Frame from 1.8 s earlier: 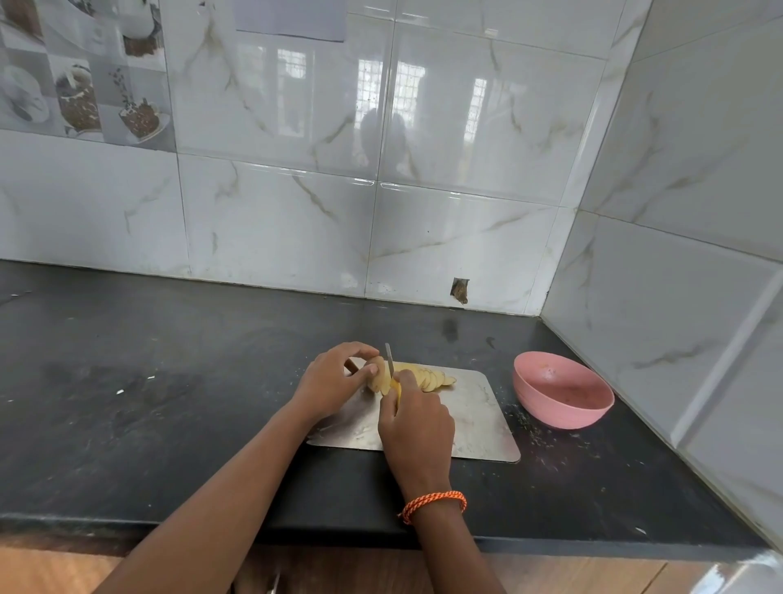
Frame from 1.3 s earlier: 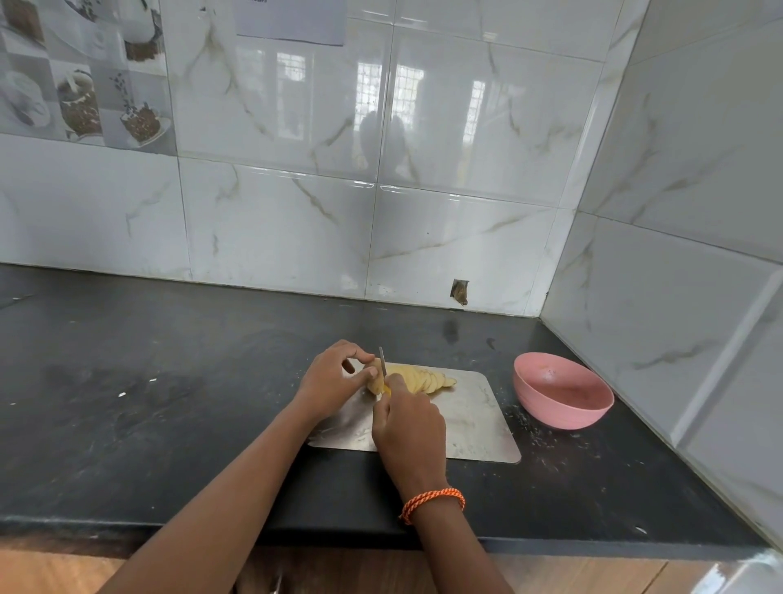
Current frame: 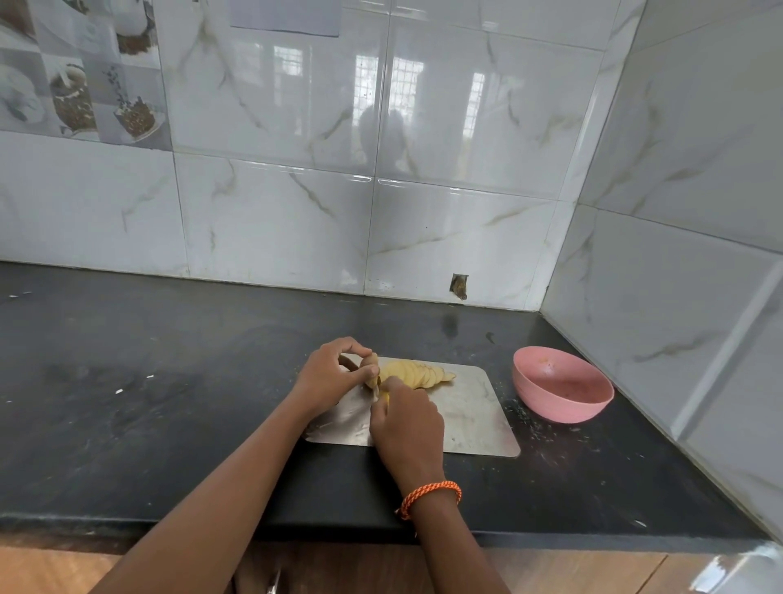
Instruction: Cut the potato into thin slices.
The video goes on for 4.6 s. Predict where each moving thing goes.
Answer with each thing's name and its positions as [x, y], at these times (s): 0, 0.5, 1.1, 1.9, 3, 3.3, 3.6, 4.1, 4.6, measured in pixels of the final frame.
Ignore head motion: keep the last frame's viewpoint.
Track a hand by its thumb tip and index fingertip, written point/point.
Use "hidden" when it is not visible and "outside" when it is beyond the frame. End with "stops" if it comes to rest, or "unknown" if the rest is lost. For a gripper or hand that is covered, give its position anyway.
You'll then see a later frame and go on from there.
yellow-handled knife: [380, 386] [384, 369] [384, 391] [381, 388] [377, 392] [375, 392] [382, 405] [398, 390] [381, 366]
right hand: [384, 391]/[383, 382] [385, 381]/[387, 374] [381, 387]/[380, 385] [378, 386]/[374, 377] [378, 388]/[379, 389] [377, 393]/[379, 390] [382, 409]/[381, 401] [402, 402]/[402, 388] [381, 375]/[384, 365]

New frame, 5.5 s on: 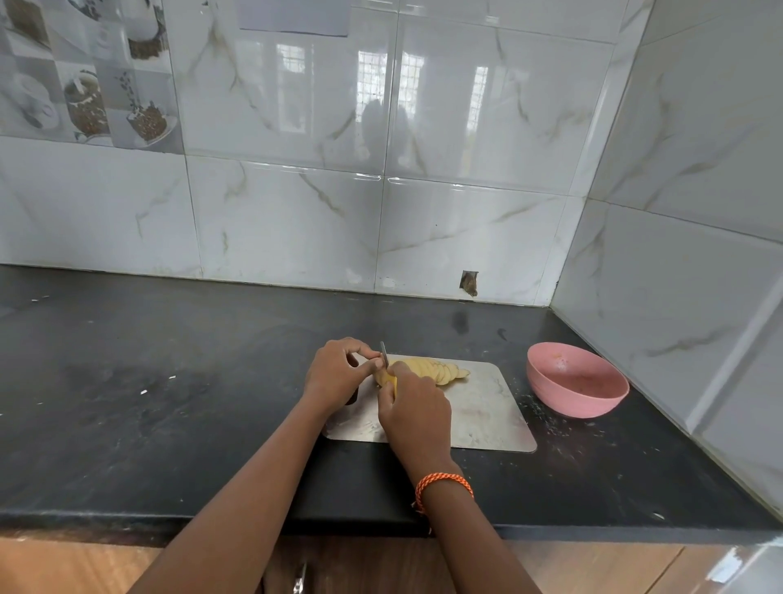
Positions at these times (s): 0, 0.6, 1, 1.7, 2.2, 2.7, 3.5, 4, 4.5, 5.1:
yellow-handled knife: [388, 366] [390, 391] [395, 366] [388, 370] [385, 367] [387, 371] [384, 382] [384, 386] [398, 414] [392, 384]
left hand: [382, 363]/[378, 363] [381, 362]/[380, 359] [383, 360]/[379, 361] [382, 360]/[378, 361] [377, 364]/[374, 364] [380, 363]/[380, 363] [379, 365]/[378, 361] [374, 364]/[379, 358] [371, 362]/[383, 359] [360, 368]/[380, 358]
right hand: [387, 374]/[391, 360] [388, 389]/[387, 382] [394, 379]/[397, 373] [387, 383]/[388, 375] [384, 377]/[384, 370] [383, 380]/[387, 366] [383, 382]/[383, 376] [387, 397]/[386, 389] [398, 424]/[400, 418] [393, 389]/[394, 387]

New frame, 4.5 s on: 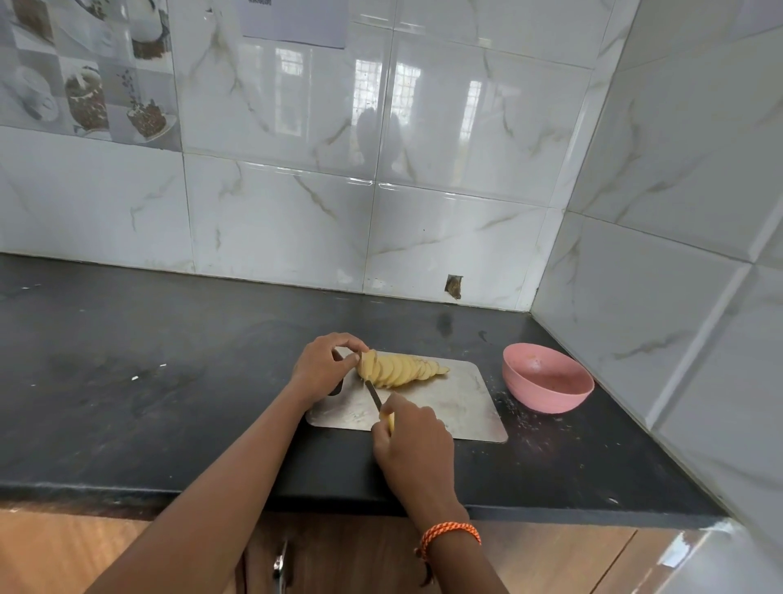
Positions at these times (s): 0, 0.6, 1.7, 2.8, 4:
yellow-handled knife: [378, 403] [374, 376] [369, 382] [369, 379] [365, 385]
left hand: [355, 357]/[367, 353] [345, 362]/[364, 353] [361, 364]/[362, 358] [357, 370]/[356, 351] [357, 369]/[351, 355]
right hand: [378, 413]/[380, 408] [375, 380]/[376, 379] [369, 387]/[370, 384] [371, 385]/[371, 375] [364, 392]/[362, 381]

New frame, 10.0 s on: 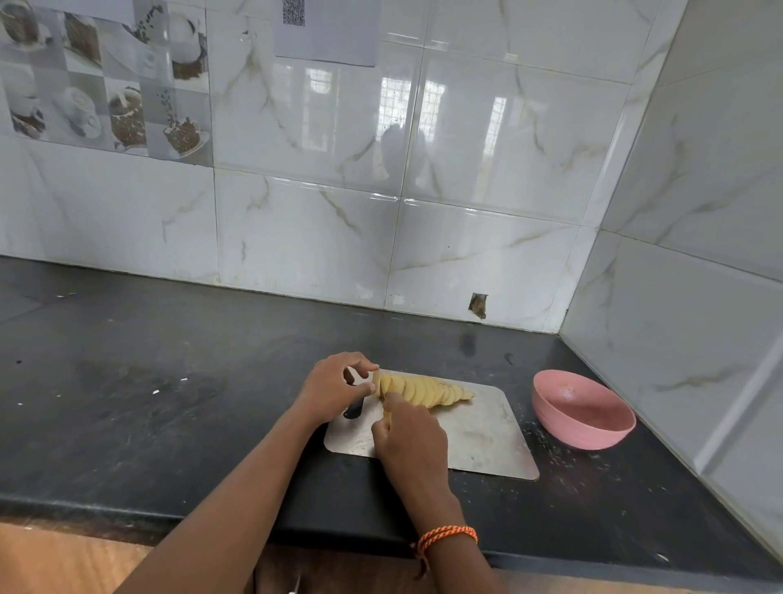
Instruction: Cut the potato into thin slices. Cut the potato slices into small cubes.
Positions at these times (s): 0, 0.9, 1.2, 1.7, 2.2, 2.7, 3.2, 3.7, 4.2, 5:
yellow-handled knife: [385, 409] [387, 398] [384, 403] [383, 398] [502, 395] [476, 401] [466, 401] [445, 398] [416, 378] [465, 405]
peeled potato: [418, 391] [421, 391] [420, 391] [416, 390] [414, 392] [414, 392] [411, 392] [404, 391] [391, 388] [388, 388]
left hand: [374, 388]/[378, 374] [373, 378]/[377, 375] [373, 378]/[373, 371] [362, 372]/[363, 362] [363, 377]/[370, 376] [368, 384]/[374, 378] [388, 392]/[388, 378] [368, 379]/[380, 374] [366, 379]/[377, 375] [347, 368]/[355, 361]
right hand: [385, 415]/[383, 403] [388, 405]/[388, 392] [386, 411]/[383, 397] [385, 411]/[384, 400] [504, 405]/[503, 402] [484, 414]/[482, 407] [472, 414]/[468, 402] [448, 409]/[445, 397] [416, 395]/[419, 380] [471, 415]/[468, 403]

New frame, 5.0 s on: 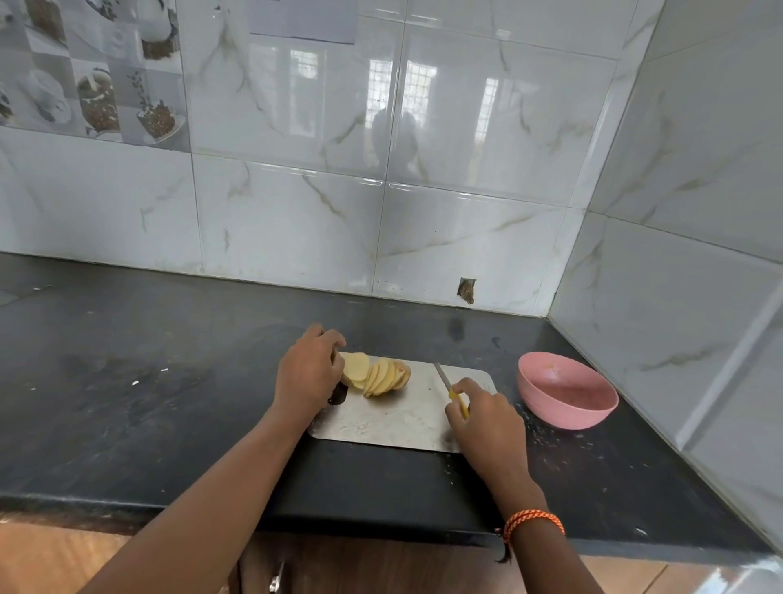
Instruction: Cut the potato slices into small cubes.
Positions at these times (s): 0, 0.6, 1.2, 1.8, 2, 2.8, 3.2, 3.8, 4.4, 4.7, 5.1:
yellow-handled knife: [449, 388] [453, 387] [454, 384] [458, 383] [459, 381] [464, 382] [462, 399] [456, 403] [454, 409] [462, 426] [469, 410]
peeled potato: [373, 374] [352, 358] stops
small stack of potato slices: hidden [396, 370] [426, 394] [433, 387] [435, 366] [439, 397] stops
left hand: [332, 354]/[340, 347] [385, 386]/[388, 391] [434, 385]/[438, 377] [434, 377]/[438, 374] [429, 364]/[437, 361] [445, 394]/[442, 386] [437, 388]/[438, 380] [436, 387]/[437, 384] [442, 389]/[432, 394] [444, 390]/[431, 392] [436, 386]/[433, 385]
right hand: [455, 398]/[452, 387] [458, 397]/[457, 392] [459, 396]/[457, 387] [460, 394]/[460, 384] [464, 394]/[462, 386] [468, 396]/[467, 387] [466, 410]/[466, 395] [461, 411]/[460, 399] [459, 421]/[457, 415] [467, 440]/[466, 429] [472, 426]/[474, 411]

